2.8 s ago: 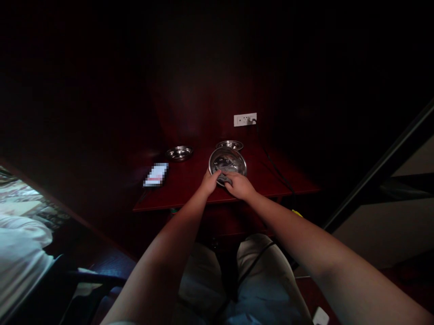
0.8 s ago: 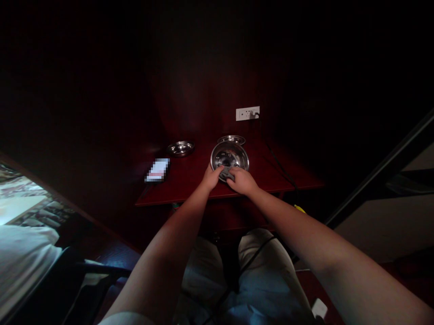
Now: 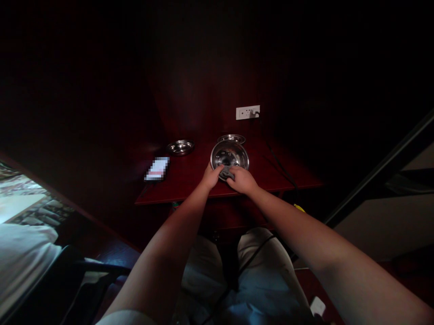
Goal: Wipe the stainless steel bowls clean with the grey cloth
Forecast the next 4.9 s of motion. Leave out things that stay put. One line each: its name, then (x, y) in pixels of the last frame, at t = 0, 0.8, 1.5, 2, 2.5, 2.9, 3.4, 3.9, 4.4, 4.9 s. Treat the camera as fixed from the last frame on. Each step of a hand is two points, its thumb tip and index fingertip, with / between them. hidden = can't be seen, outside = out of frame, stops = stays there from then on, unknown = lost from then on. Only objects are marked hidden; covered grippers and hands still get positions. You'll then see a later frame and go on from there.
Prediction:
left hand: (222, 165)/(220, 160) (223, 166)/(220, 160) (223, 166)/(220, 160) (224, 167)/(223, 161) (223, 167)/(222, 163) (223, 167)/(222, 162) (223, 169)/(223, 163) (223, 167)/(222, 161) (221, 165)/(222, 163) (213, 160)/(219, 163)
right hand: (229, 179)/(228, 178) (229, 179)/(227, 178) (229, 179)/(227, 177) (229, 178)/(228, 177) (230, 177)/(230, 179) (230, 177)/(230, 177) (233, 175)/(232, 172) (233, 176)/(231, 173) (231, 179)/(223, 172) (227, 184)/(217, 174)

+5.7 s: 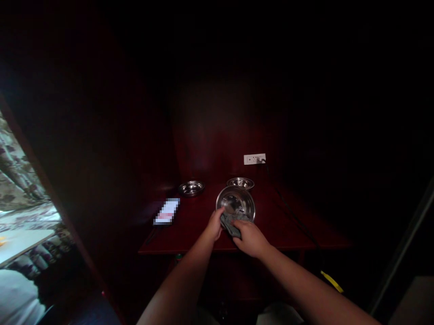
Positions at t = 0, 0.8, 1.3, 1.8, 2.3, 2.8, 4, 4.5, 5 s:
large stainless steel bowl: (235, 208) (230, 178) (235, 186) (226, 181) (231, 183) (236, 188) (226, 180) (230, 179) (230, 182)
grey cloth: (232, 223) (223, 183) (232, 182) (230, 187) (225, 194) (234, 185) (228, 192) (230, 187) (228, 196)
left hand: (225, 206)/(229, 208) (218, 184)/(222, 182) (228, 192)/(227, 185) (222, 190)/(220, 185) (223, 190)/(226, 189) (228, 193)/(230, 191) (220, 189)/(220, 186) (228, 193)/(227, 183) (222, 188)/(225, 187)
right hand: (236, 237)/(230, 228) (224, 196)/(216, 186) (237, 193)/(228, 181) (233, 199)/(227, 189) (229, 204)/(218, 197) (238, 196)/(230, 184) (232, 198)/(226, 196) (233, 195)/(226, 188) (229, 200)/(222, 196)

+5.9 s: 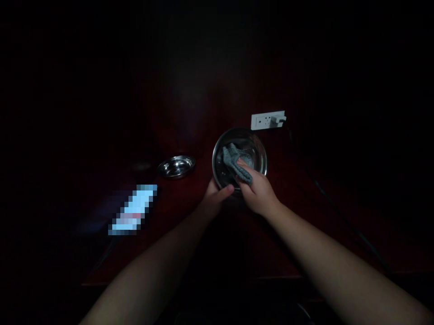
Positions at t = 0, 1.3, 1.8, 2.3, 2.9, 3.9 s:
large stainless steel bowl: (239, 162) (229, 166) (229, 162) (228, 159) (229, 164) (228, 162)
grey cloth: (236, 162) (225, 184) (229, 180) (223, 179) (228, 186) (229, 178)
left hand: (233, 186)/(231, 168) (216, 177)/(217, 170) (225, 182)/(217, 167) (222, 181)/(220, 170) (219, 178)/(218, 169) (219, 174)/(215, 164)
right hand: (239, 180)/(229, 166) (229, 194)/(226, 198) (235, 190)/(223, 182) (230, 194)/(215, 182) (232, 195)/(220, 186) (234, 190)/(221, 175)

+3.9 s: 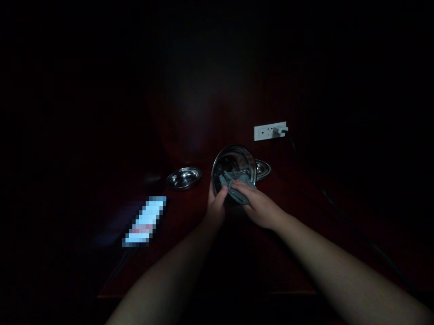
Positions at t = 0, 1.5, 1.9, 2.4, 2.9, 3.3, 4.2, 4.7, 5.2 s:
grey cloth: (235, 189) (236, 198) (237, 197) (238, 193) (237, 193) (237, 193) (237, 190) (238, 181) (236, 187)
left hand: (226, 185)/(222, 175) (226, 184)/(225, 180) (225, 184)/(224, 180) (225, 184)/(225, 180) (226, 184)/(225, 180) (226, 184)/(225, 180) (226, 183)/(225, 178) (237, 191)/(230, 174) (231, 189)/(228, 176)
right hand: (242, 201)/(228, 186) (237, 206)/(226, 202) (239, 206)/(229, 202) (242, 203)/(233, 198) (242, 204)/(231, 199) (241, 204)/(231, 200) (244, 203)/(230, 193) (248, 197)/(233, 179) (248, 203)/(227, 186)

